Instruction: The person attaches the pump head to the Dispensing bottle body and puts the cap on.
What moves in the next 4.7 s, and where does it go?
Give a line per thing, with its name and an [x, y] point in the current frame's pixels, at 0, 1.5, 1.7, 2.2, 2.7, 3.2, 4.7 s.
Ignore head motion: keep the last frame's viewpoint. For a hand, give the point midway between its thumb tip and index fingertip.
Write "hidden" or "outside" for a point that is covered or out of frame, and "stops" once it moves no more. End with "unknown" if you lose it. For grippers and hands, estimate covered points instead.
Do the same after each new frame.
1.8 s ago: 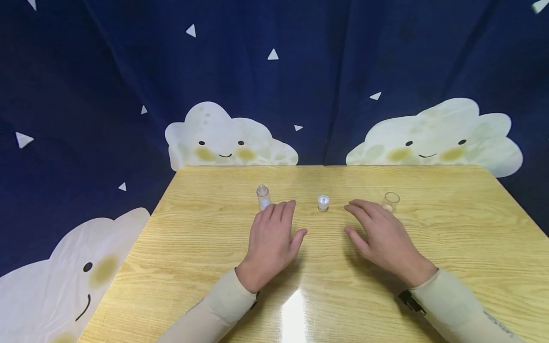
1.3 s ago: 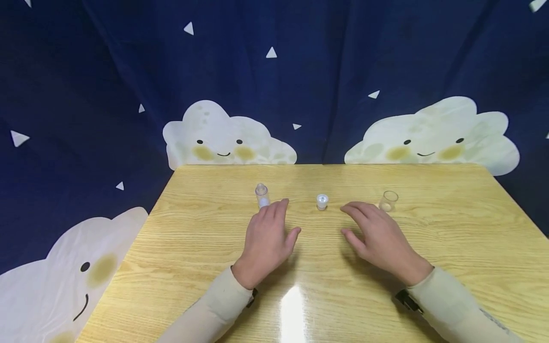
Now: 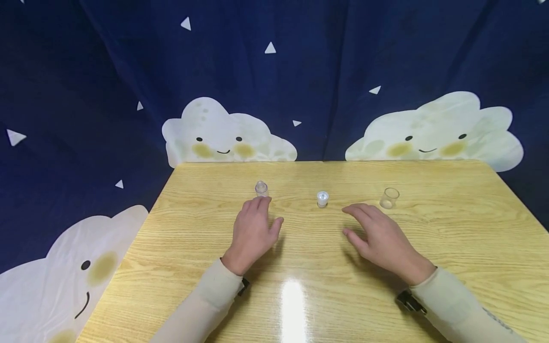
left hand: [278, 209] [261, 201] [262, 199] [260, 198] [264, 196] [269, 197] [269, 200]

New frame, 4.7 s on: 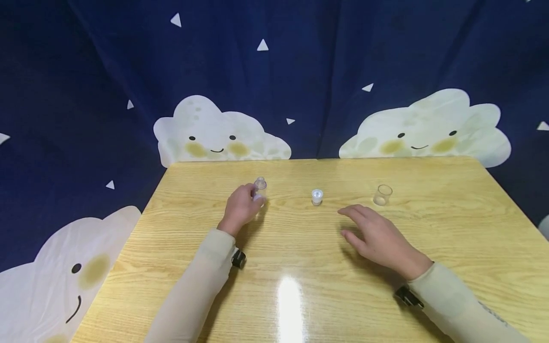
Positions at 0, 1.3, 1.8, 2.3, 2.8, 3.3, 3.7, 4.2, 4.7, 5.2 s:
clear dispensing bottle body: [260, 190] [265, 191] [269, 191] [277, 198] [289, 206] [296, 212] stops
left hand: [263, 199] [269, 197] [272, 195] [279, 200] [289, 208] [297, 214] stops
right hand: [342, 221] [346, 218] [347, 217] [347, 217] [349, 216] [350, 216] [349, 214] [343, 207] [338, 200] [340, 199]

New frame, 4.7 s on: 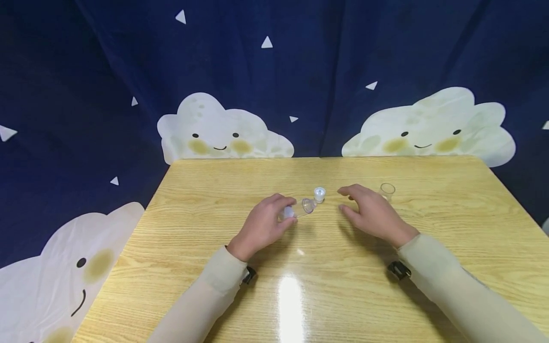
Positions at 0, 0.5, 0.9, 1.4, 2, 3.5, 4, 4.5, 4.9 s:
white pump head: [319, 194] [319, 194] [319, 194] [319, 194] [319, 194] [322, 193] [323, 193] [331, 192] [336, 192]
right hand: [341, 198] [342, 197] [340, 193] [333, 190] [328, 189] [324, 193] [324, 193] [333, 194] [337, 194]

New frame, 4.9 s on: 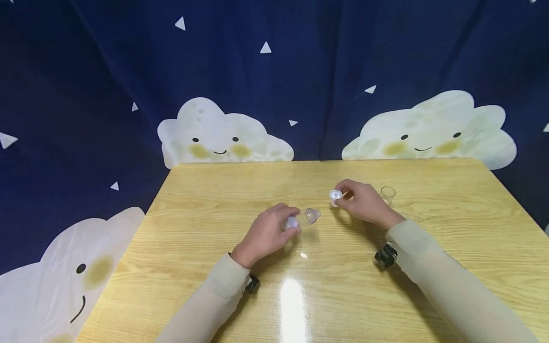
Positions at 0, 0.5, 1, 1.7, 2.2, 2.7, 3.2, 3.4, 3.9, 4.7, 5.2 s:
white pump head: [335, 196] [341, 198] [344, 202] [349, 202] [350, 203] [351, 202] [354, 206] stops
right hand: [337, 197] [342, 199] [345, 202] [349, 203] [350, 203] [350, 202] [353, 206] stops

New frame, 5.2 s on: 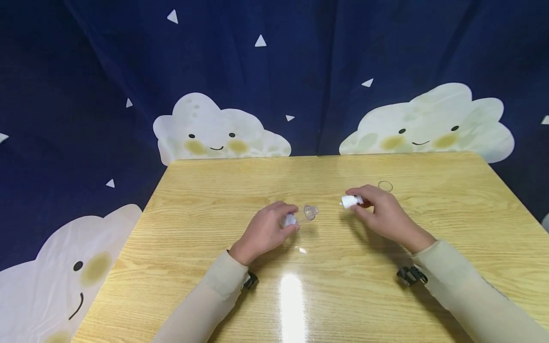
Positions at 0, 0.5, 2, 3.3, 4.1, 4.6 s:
white pump head: [351, 201] [349, 203] [328, 204] [321, 212] stops
right hand: [350, 201] [349, 203] [330, 203] [324, 212] stops

